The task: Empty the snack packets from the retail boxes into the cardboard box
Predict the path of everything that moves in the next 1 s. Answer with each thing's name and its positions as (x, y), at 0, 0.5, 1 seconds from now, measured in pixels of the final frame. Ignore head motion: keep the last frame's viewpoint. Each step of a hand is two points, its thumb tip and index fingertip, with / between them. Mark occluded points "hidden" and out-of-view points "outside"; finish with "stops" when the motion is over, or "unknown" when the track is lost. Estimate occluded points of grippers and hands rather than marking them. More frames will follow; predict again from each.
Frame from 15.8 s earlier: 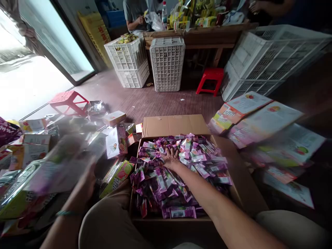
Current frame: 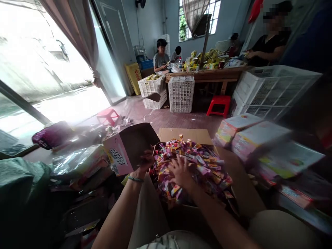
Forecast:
pink and white peach snack box: (130, 149) (103, 154) (108, 160)
left hand: (150, 152)/(148, 143) (90, 144)/(99, 143) (186, 141)/(182, 132)
right hand: (170, 180)/(169, 167) (196, 180)/(191, 172) (193, 171)/(192, 160)

